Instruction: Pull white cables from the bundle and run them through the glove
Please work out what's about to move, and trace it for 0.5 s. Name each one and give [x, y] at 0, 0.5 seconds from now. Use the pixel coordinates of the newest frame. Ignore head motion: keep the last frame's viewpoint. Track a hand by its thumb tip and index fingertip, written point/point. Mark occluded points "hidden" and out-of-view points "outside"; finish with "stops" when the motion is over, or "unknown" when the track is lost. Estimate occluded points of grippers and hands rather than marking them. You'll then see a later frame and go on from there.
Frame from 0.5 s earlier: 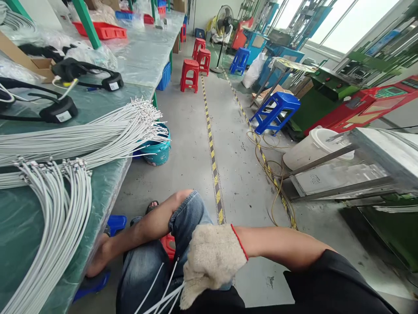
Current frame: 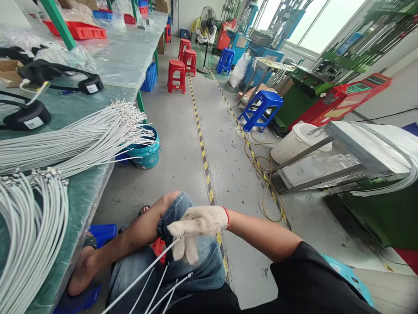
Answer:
white cable: [142, 276] [168, 243]
right hand: [165, 238]/[181, 263] [175, 224]/[176, 247]

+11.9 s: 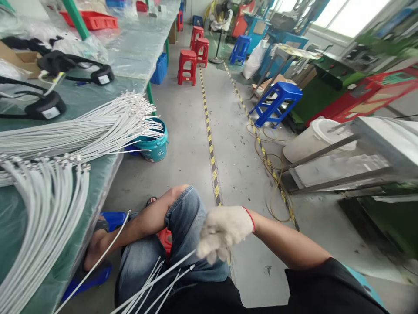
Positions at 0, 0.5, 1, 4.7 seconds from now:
white cable: [157, 280] [195, 242] [185, 242] hidden
right hand: [204, 260]/[208, 265] [193, 215]/[207, 241] [183, 228]/[190, 242] [172, 219]/[173, 244]

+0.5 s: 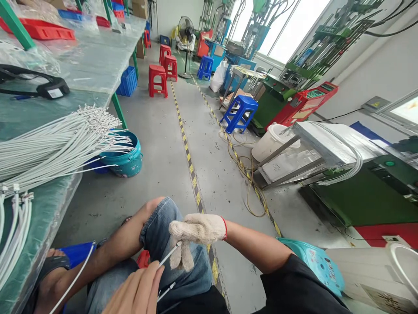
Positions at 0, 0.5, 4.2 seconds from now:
white cable: [168, 256] [157, 260] hidden
right hand: [164, 229]/[181, 253] [152, 245]/[164, 258] [140, 237]/[145, 265]

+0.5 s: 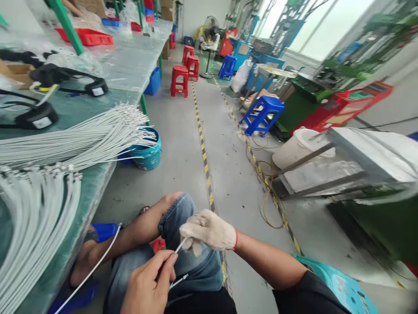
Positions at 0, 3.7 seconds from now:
left hand: [176, 259]/[179, 267] outside
right hand: [177, 232]/[185, 247] [166, 223]/[167, 250]

